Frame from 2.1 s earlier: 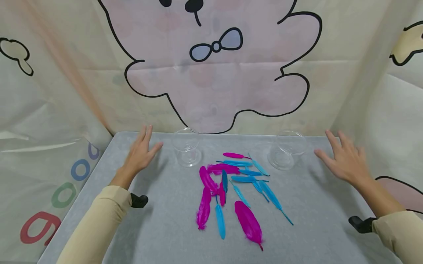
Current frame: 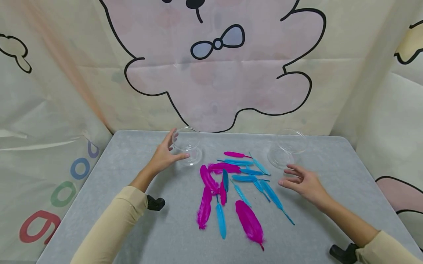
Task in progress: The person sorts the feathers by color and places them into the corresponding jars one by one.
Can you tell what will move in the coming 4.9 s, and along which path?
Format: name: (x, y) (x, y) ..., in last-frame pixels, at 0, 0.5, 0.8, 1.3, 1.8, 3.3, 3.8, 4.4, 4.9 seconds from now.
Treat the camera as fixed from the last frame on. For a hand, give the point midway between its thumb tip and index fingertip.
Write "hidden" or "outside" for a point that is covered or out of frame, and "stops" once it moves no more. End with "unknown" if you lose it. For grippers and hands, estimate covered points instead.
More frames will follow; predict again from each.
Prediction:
large blue feather: (274, 197) (274, 197) (274, 197) (274, 197) (274, 199) (260, 181) (248, 168) (235, 153) (222, 140)
right hand: (287, 174) (277, 184) (274, 186) (272, 187) (271, 187) (261, 166) (251, 155) (239, 139) (231, 127)

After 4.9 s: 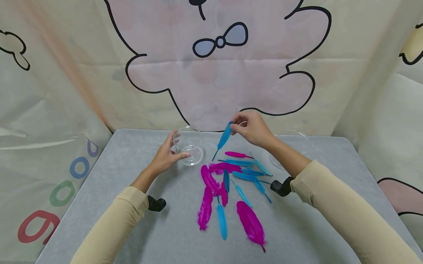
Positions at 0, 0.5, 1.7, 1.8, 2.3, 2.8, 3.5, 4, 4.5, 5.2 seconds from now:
large blue feather: (223, 139) (216, 126) (197, 133) (196, 134) (194, 145) stops
right hand: (233, 126) (228, 114) (206, 120) (204, 123) (198, 132) (211, 134) (238, 157) (252, 165) (257, 171) (257, 172)

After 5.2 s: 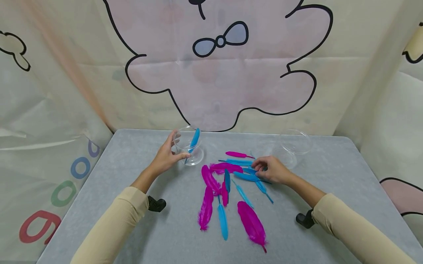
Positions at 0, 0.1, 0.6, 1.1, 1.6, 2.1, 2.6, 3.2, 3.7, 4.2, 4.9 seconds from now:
small blue feather: (252, 172) (252, 171) (254, 164) (248, 156) (238, 144) (228, 134) (216, 125) (207, 121) (201, 127) (196, 136) (195, 152)
right hand: (258, 172) (258, 171) (256, 163) (249, 155) (241, 143) (231, 133) (220, 125) (211, 120) (204, 126) (199, 133) (217, 139)

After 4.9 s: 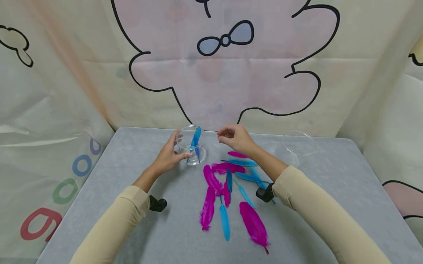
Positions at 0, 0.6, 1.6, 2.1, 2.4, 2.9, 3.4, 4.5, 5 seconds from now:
rounded blue feather: (249, 177) (249, 177) (249, 177) (249, 181) (249, 182) (249, 181) (249, 178) (235, 153) (229, 140)
right hand: (220, 138) (246, 160) (254, 175) (253, 178) (252, 178) (252, 178) (252, 175) (239, 152) (234, 141)

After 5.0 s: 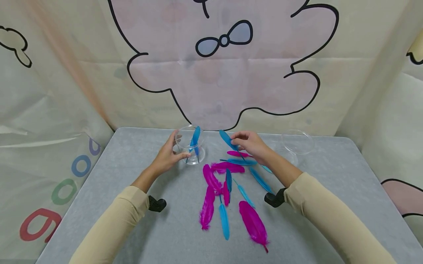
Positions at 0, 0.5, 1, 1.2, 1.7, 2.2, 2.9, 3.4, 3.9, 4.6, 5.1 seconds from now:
rounded blue feather: (229, 142) (219, 132) (210, 118) (208, 114) (203, 115) (197, 128) (194, 144) stops
right hand: (233, 141) (224, 132) (214, 119) (211, 115) (206, 114) (201, 127) (209, 135) (236, 152) (253, 160) (256, 170) (255, 172)

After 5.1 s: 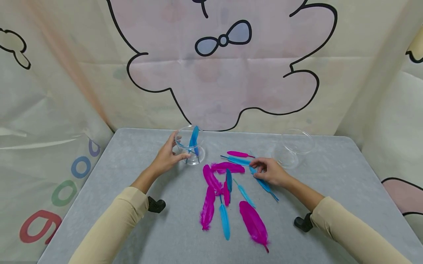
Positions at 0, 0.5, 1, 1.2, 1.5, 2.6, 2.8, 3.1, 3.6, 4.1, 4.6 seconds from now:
slender blue feather: (263, 184) (262, 183) (262, 184) (261, 183) (262, 183) (247, 161) (241, 156) (231, 149) (218, 136) (208, 125) (204, 123)
right hand: (255, 171) (255, 170) (254, 168) (255, 168) (254, 168) (248, 150) (244, 144) (237, 137) (226, 124) (215, 113) (210, 111)

